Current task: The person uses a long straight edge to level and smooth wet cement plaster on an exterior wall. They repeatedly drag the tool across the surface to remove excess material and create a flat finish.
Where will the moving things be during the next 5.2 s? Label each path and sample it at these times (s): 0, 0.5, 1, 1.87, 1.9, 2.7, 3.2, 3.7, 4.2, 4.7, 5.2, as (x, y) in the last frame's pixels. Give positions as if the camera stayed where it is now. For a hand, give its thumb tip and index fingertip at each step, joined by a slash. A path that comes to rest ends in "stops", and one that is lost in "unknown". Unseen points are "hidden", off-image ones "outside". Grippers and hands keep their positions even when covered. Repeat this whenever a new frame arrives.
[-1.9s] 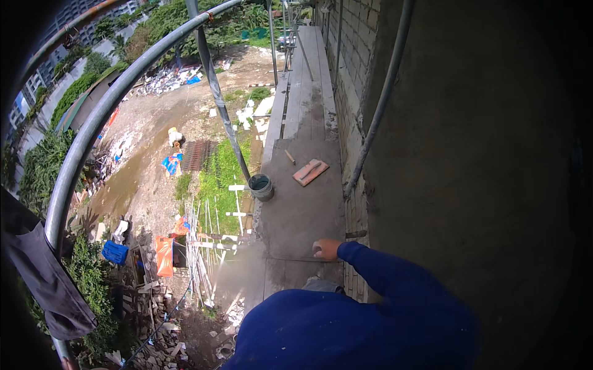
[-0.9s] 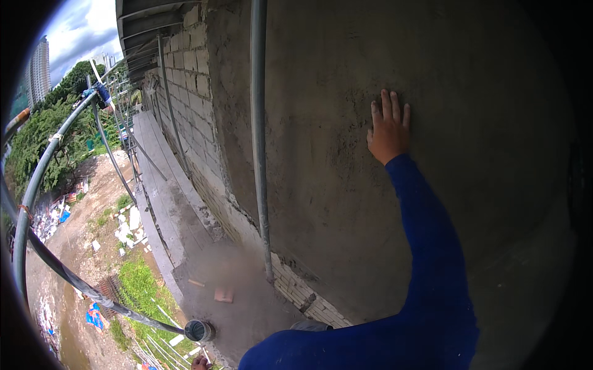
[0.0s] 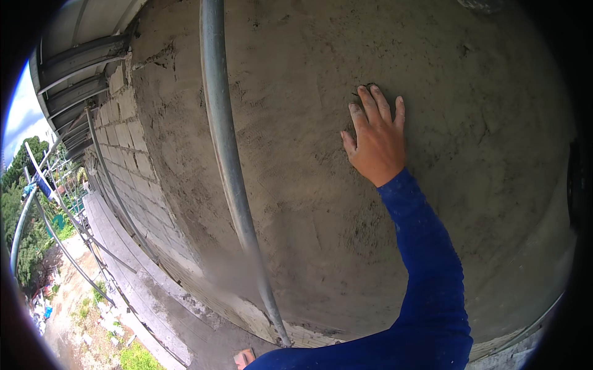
long aluminum straight edge: (74, 225) (74, 225) (74, 225) (74, 225) (74, 225) (74, 225) (74, 225) (61, 213) (36, 190) (61, 136) (137, 229)
left hand: outside (200, 348)/(200, 345) outside/(203, 369) (132, 324)/(133, 325) (134, 325)/(136, 325) (112, 280)/(114, 282) (81, 234)/(78, 238) (74, 218)/(73, 218) (83, 219)/(82, 220) (91, 206)/(92, 206) (124, 197)/(127, 197)
right hand: (349, 131)/(356, 109) (361, 114)/(367, 92) (217, 263)/(212, 259) (151, 260)/(153, 260) (150, 261)/(152, 261) (135, 223)/(137, 223) (110, 185)/(113, 177) (110, 178)/(115, 172) (109, 180)/(113, 177) (136, 212)/(140, 213) (151, 243)/(153, 245)

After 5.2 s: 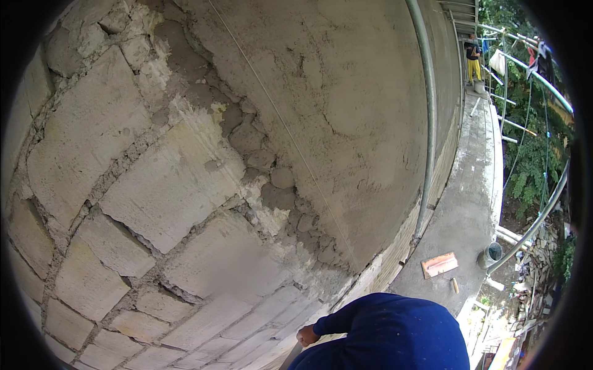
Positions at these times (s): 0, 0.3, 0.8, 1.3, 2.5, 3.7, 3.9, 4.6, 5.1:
long aluminum straight edge: (293, 355) (300, 353) (325, 339) (349, 323) (368, 234) (410, 121) (418, 112) (397, 121) (404, 69)
left hand: (226, 365)/(222, 361) (238, 351)/(233, 347) (241, 351)/(235, 346) (286, 323)/(278, 319) (367, 232)/(364, 237) (416, 122)/(413, 125) (423, 132)/(415, 128) (417, 110)/(414, 114) (395, 86)/(393, 70)
right hand: (303, 346)/(304, 345) (309, 344)/(309, 342) (315, 351)/(317, 348) (352, 321)/(354, 317) (451, 284)/(453, 282) (458, 123)/(454, 113) (436, 109)/(429, 99) (429, 82)/(424, 76) (427, 62)/(422, 55)

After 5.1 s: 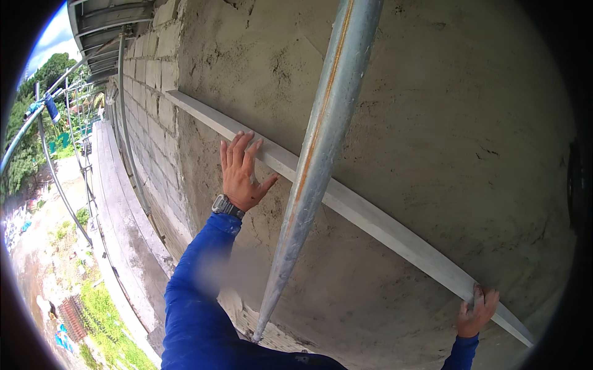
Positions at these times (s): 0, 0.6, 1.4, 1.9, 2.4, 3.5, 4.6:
long aluminum straight edge: (341, 199) (345, 210) (388, 265) (419, 272) (429, 242) (430, 271) (448, 237)
left hand: (273, 173)/(263, 142) (274, 171)/(271, 150) (281, 202)/(282, 188) (292, 201)/(303, 189) (255, 135)/(254, 124) (303, 191)/(313, 179) (253, 99)/(251, 80)
right hand: (468, 305)/(479, 287) (477, 302)/(486, 287) (465, 313)/(476, 304) (477, 309)/(487, 303) (483, 279)/(493, 271) (482, 311)/(490, 306) (492, 273)/(502, 266)

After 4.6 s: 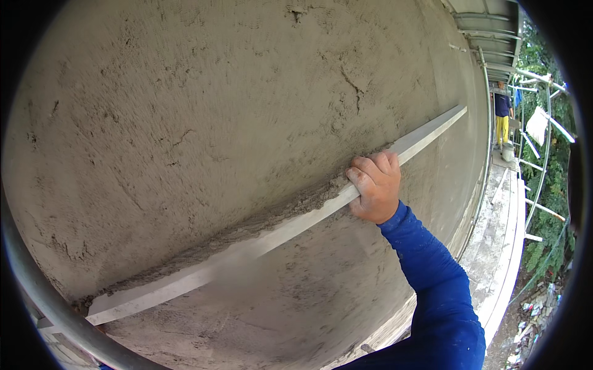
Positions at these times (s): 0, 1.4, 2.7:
long aluminum straight edge: (259, 240) (270, 234) (253, 214)
left hand: (70, 312)/(54, 301) (108, 299)/(90, 296) (98, 291)/(78, 272)
right hand: (352, 184)/(351, 171) (390, 161)/(391, 148) (401, 140)/(400, 123)

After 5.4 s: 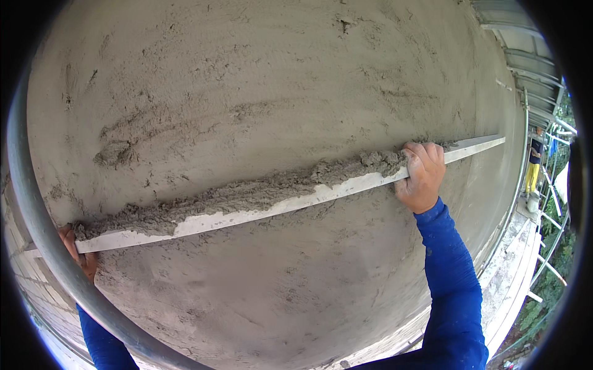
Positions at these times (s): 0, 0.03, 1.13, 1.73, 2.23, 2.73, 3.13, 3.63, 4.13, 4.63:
long aluminum straight edge: (264, 209) (260, 209) (239, 234) (210, 188) (169, 150) (225, 190) (166, 117) (79, 87) (140, 176) (135, 141)
left hand: (80, 244)/(70, 231) (76, 242)/(66, 229) (98, 248)/(86, 237) (62, 228)/(49, 216) (48, 222)/(35, 205) (93, 223)/(70, 206) (40, 198)/(31, 186) unknown
right hand: (402, 169)/(407, 153) (400, 169)/(404, 153) (420, 184)/(420, 165) (362, 147)/(369, 130) (305, 124)/(314, 93) (415, 144)/(419, 124) (314, 83)/(331, 55) (203, 21)/outside (421, 121)/(421, 98) (400, 92)/(404, 67)

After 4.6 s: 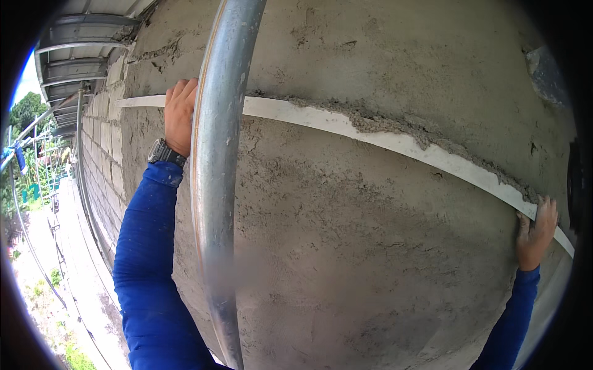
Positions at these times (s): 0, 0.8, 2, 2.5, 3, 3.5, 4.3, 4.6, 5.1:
long aluminum straight edge: (357, 129) (391, 222) (387, 201) (415, 223) (394, 175) (407, 222) (391, 166) (354, 144) (297, 57)
left hand: (214, 105)/(210, 88) (231, 170)/(212, 140) (188, 165)/(179, 143) (219, 182)/(208, 158) (169, 148)/(166, 130) (189, 173)/(183, 154) (162, 137)/(162, 123) (158, 130)/(152, 111) (150, 99)/(144, 84)
right hand: (531, 215)/(543, 197) (522, 265)/(533, 247) (502, 233)/(518, 213) (518, 240)/(533, 220) (493, 207)/(511, 186) (511, 240)/(524, 225) (493, 200)/(511, 176) (471, 183)/(490, 161) (404, 68)/(416, 46)

